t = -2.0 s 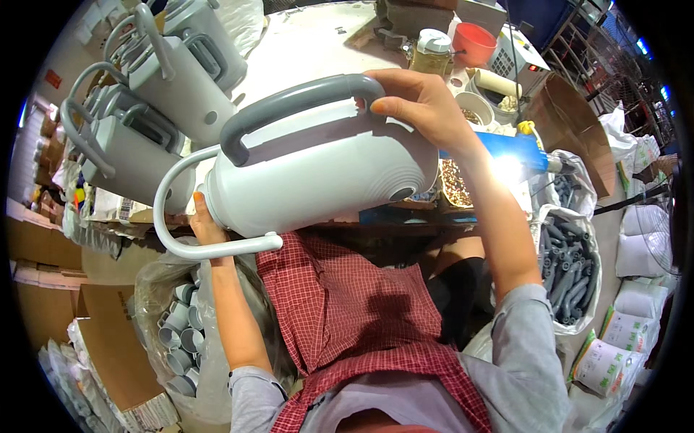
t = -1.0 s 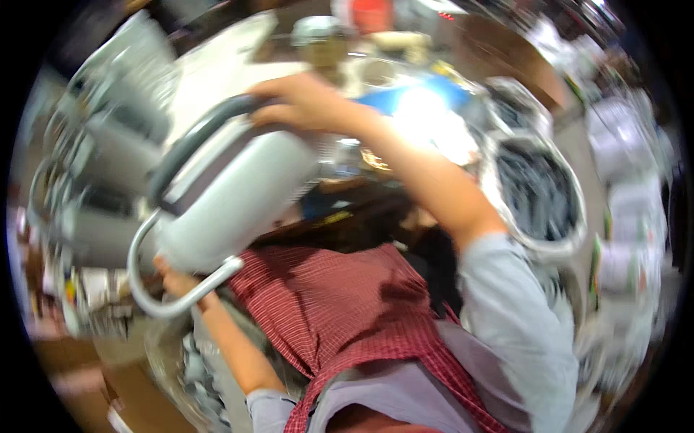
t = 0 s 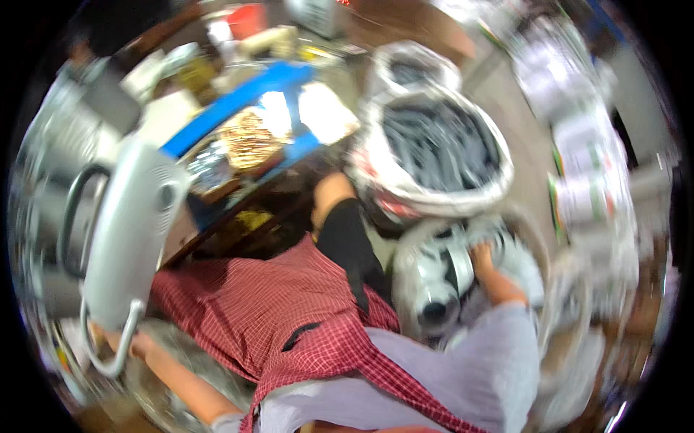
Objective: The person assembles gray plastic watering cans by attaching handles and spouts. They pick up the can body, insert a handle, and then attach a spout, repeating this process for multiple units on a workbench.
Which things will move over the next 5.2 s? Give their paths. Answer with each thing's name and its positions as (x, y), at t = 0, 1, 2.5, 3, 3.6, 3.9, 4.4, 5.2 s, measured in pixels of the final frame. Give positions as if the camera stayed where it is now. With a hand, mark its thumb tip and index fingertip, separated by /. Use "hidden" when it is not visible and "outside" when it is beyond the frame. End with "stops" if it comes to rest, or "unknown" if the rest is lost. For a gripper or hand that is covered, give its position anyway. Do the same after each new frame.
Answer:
gray plastic can body: (128, 233) (202, 277) (193, 323) (81, 284) (74, 261) (73, 263) stops
gray plastic can body: hidden (106, 106) (106, 106) (106, 106) (106, 106) (88, 152) (206, 311) (223, 335)
round gray plastic base cap: hidden (190, 234) (211, 277) (113, 303) (102, 278) (93, 285) hidden hidden
left hand: (100, 323)/(95, 317) (149, 358)/(153, 337) (101, 406)/(112, 398) unknown
right hand: (471, 258)/(469, 250) (236, 295)/(187, 225) (216, 229)/(223, 245) (176, 253)/(174, 252) (73, 85)/(90, 54) (42, 123)/(47, 118) (64, 261)/(67, 245) (296, 136)/(299, 132)

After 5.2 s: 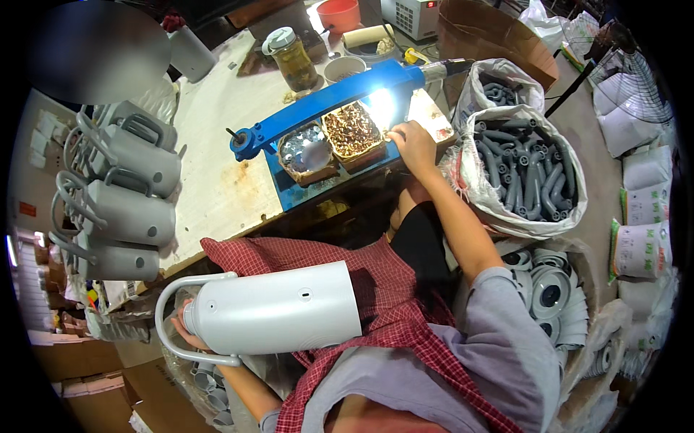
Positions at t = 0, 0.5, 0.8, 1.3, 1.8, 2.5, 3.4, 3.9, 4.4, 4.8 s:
gray plastic can body: (276, 311) (288, 319) (304, 316) (310, 295) (308, 288) (309, 292) (290, 268) (285, 266) (221, 216) (314, 127)
left hand: (175, 319)/(186, 308) (200, 343)/(200, 328) (208, 346)/(203, 336) (220, 340)/(220, 331) (221, 333)/(220, 325) (215, 340)/(217, 328) (206, 341)/(207, 329) (200, 340)/(201, 328) (154, 301)/(154, 293) (201, 179)/(196, 173)
right hand: (394, 134)/(396, 131) (397, 133)/(399, 130) (389, 117)/(387, 110) (228, 130)/(239, 121) (238, 129)/(239, 123) (317, 157)/(312, 157) (236, 125)/(231, 121) (236, 128)/(236, 122) (257, 174)/(252, 157) (389, 99)/(386, 95)

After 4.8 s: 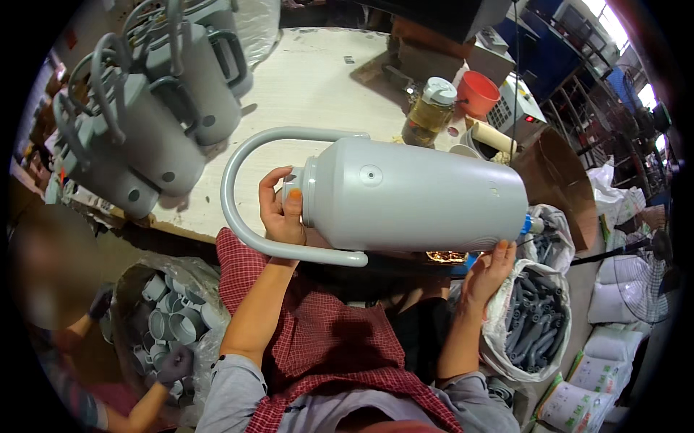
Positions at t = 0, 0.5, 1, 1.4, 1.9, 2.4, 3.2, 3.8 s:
gray plastic can body: (412, 197) (417, 194) (411, 194) (408, 195) (391, 173) (393, 173) (394, 193) (384, 194)
dark gray plastic handle: hidden hidden hidden hidden hidden (569, 274) (424, 164) (396, 155)
left hand: (292, 191)/(281, 170) (307, 186)/(295, 166) (302, 187)/(291, 168) (271, 180)/(271, 159) (273, 173)/(279, 167) (273, 179)/(285, 167) (341, 212)/(328, 188) (348, 216)/(326, 191)
right hand: (505, 241)/(502, 232) (503, 235)/(500, 231) (501, 233)/(500, 227) (478, 249)/(486, 241) (530, 276)/(532, 273) (562, 279)/(574, 274) (431, 180)/(422, 142) (395, 170)/(388, 140)

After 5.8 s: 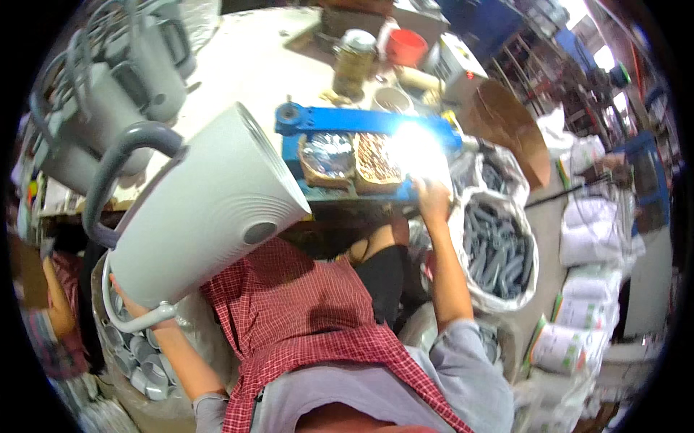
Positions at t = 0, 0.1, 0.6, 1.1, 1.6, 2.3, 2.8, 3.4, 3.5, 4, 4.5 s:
gray plastic can body: (206, 211) (202, 212) (203, 212) (204, 213) (206, 222) (211, 215) (225, 153) (246, 144) (247, 143) (241, 153) (240, 141)
dark gray plastic handle: (114, 160) (108, 168) (139, 166) (124, 168) (130, 173) (150, 169) (197, 95) (222, 95) (223, 93) (223, 85) (213, 76)
left hand: (112, 273)/(119, 254) (112, 281)/(121, 259) (117, 288)/(128, 269) (116, 291)/(127, 270) (115, 301)/(125, 277) (117, 289)/(131, 269) (124, 218)/(142, 202) (141, 193)/(160, 182) (142, 191)/(161, 181) (136, 181)/(154, 174) (138, 172)/(156, 168)
right hand: (405, 164)/(408, 163) (416, 165)/(418, 164) (288, 88)/(290, 84) (282, 89)/(288, 89) (347, 153)/(346, 152) (295, 85)/(287, 81) (328, 120)/(326, 111) (336, 124)/(337, 122) (336, 124)/(338, 124) (285, 80)/(284, 43) (279, 72)/(273, 51)

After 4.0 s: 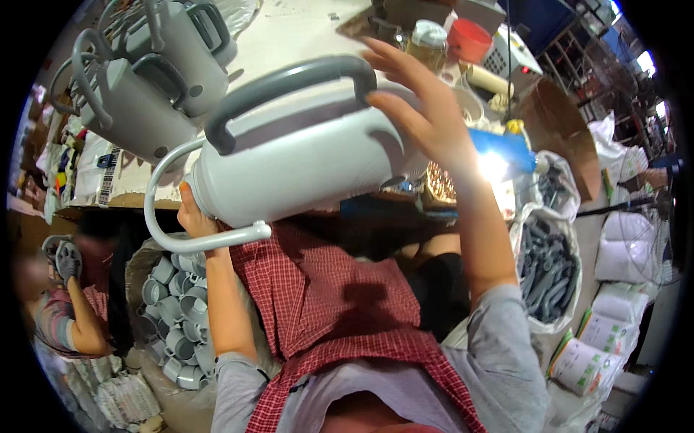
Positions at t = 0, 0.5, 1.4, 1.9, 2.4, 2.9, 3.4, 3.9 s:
gray plastic can body: (304, 160) (310, 156) (311, 164) (239, 141) (249, 208) (299, 239) (300, 255) (331, 260)
dark gray plastic handle: (284, 81) (277, 75) (266, 84) (204, 115) (168, 138) (252, 172) (253, 192) (272, 165)
round gray plastic base cap: hidden hidden hidden hidden hidden (504, 318) (448, 222) (473, 253)
left hand: (180, 186)/(202, 177) (183, 177)/(204, 170) (181, 192)/(204, 179) (195, 168)/(211, 161) (166, 236)/(181, 222) (186, 268)/(207, 253) (190, 285)/(207, 269) (197, 260)/(217, 247)
right hand: (377, 97)/(376, 48) (368, 84)/(358, 55) (367, 95)/(365, 79) (436, 207)/(451, 176) (526, 357)/(533, 355) (541, 303)/(532, 289) (441, 264)/(471, 220) (447, 301)/(481, 247)

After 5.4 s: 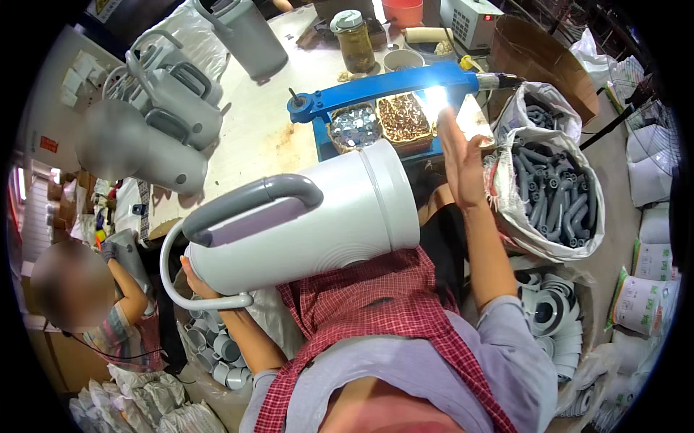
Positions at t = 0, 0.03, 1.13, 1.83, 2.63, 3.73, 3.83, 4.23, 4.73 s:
gray plastic can body: (291, 225) (293, 224) (205, 238) (172, 170) (157, 176) stops
gray plastic can body: (249, 38) (249, 38) (249, 38) (249, 38) (249, 38) (254, 41) (250, 46) (232, 107) (328, 252)
dark gray plastic handle: (247, 196) (252, 194) (235, 197) (182, 123) (162, 133) stops
round gray plastic base cap: (394, 195) (399, 195) (271, 268) (207, 202) hidden hidden hidden hidden hidden
left hand: (185, 258)/(203, 233) (184, 258)/(203, 230) (109, 236)/(117, 270) (114, 129)/(111, 133) (214, 173)/(194, 156) (266, 215)/(265, 216) (260, 215)/(263, 212) (183, 221)/(159, 211) (223, 195)/(243, 180)
right hand: (440, 143)/(415, 120) (440, 139)/(415, 119) (375, 174)/(364, 177) (389, 238)/(387, 227) (383, 250)/(380, 240) (213, 32)/(211, 19) (208, 33)/(200, 27) (152, 30)/(147, 20) (279, 144)/(267, 131)

